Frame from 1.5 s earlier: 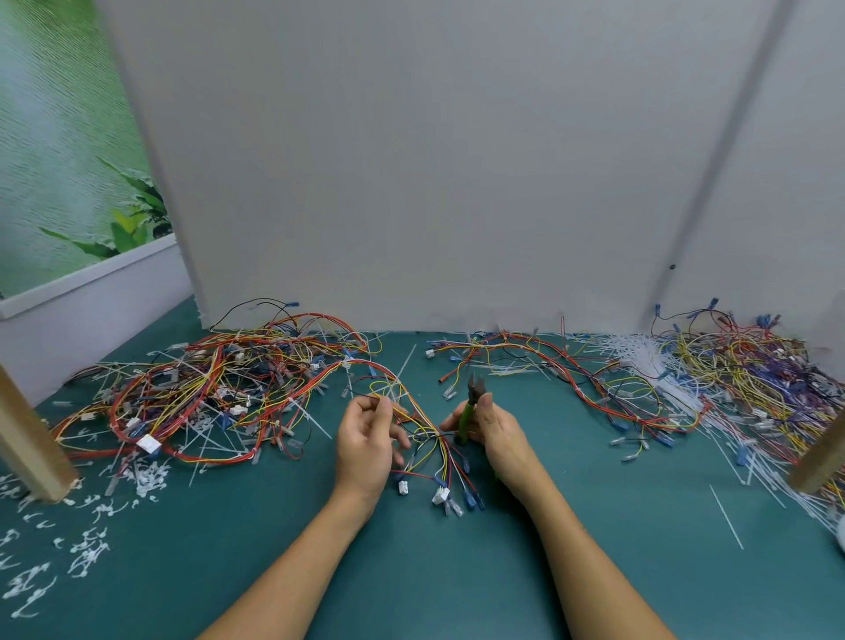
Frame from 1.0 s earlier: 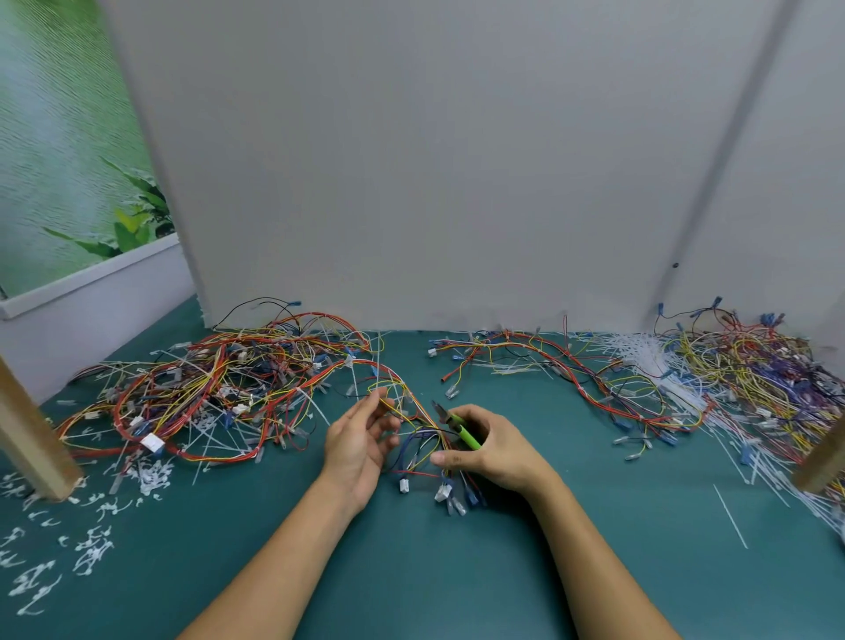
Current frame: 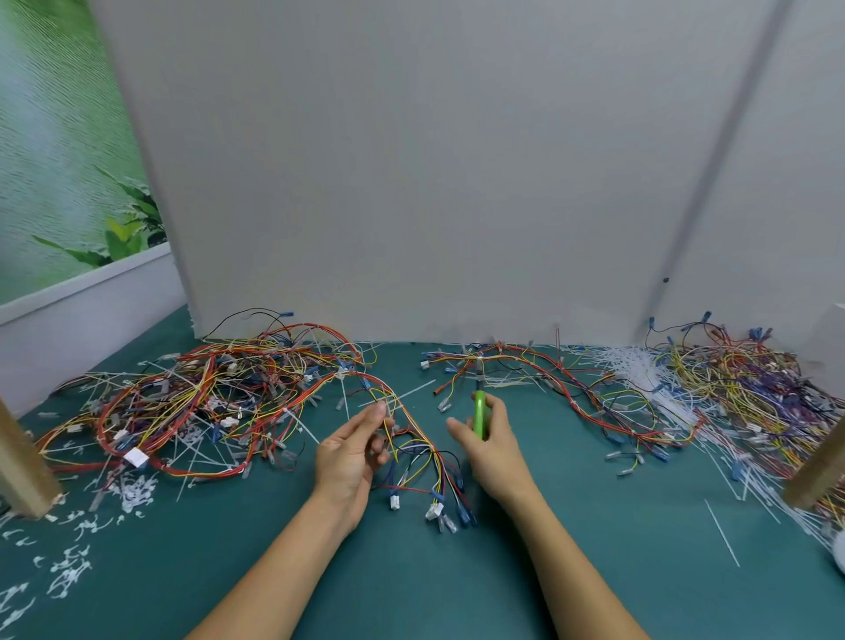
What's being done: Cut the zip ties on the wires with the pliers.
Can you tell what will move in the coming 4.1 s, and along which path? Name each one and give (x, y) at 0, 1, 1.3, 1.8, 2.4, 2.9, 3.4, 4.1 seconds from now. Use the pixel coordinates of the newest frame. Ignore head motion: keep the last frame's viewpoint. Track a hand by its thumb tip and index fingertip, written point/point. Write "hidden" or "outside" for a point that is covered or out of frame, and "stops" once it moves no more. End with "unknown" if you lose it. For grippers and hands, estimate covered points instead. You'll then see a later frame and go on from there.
green-handled cutting pliers: (479, 406) (424, 430) (422, 432) (426, 431) (420, 430) stops
red and yellow wire harness with connectors: (399, 408) (390, 397) stops
left hand: (386, 412)/(390, 408) (383, 407)/(379, 400) (379, 406)/(375, 397) (387, 410)/(384, 401) (388, 411)/(385, 402) stops
right hand: (449, 421)/(468, 401) (428, 463)/(425, 418) (425, 465)/(423, 422) (421, 462)/(422, 431) (414, 459)/(405, 440) (400, 454)/(398, 442) stops

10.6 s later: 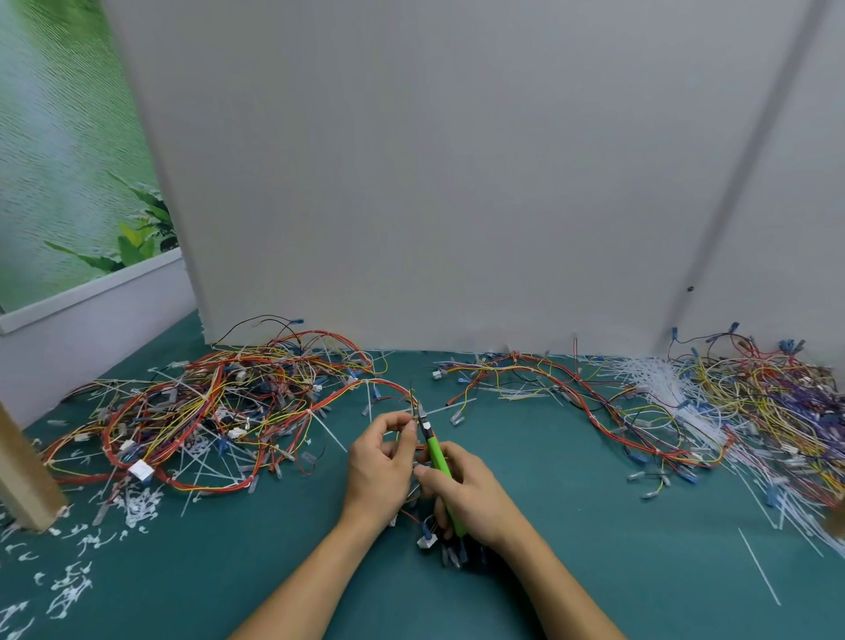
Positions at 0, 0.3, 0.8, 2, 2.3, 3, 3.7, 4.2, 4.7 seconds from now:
right hand: (416, 470)/(418, 466) (424, 469)/(424, 468) (419, 467)/(420, 466) (432, 477)/(422, 470) (420, 476)/(418, 465) (423, 472)/(423, 474) (411, 465)/(416, 469) stops

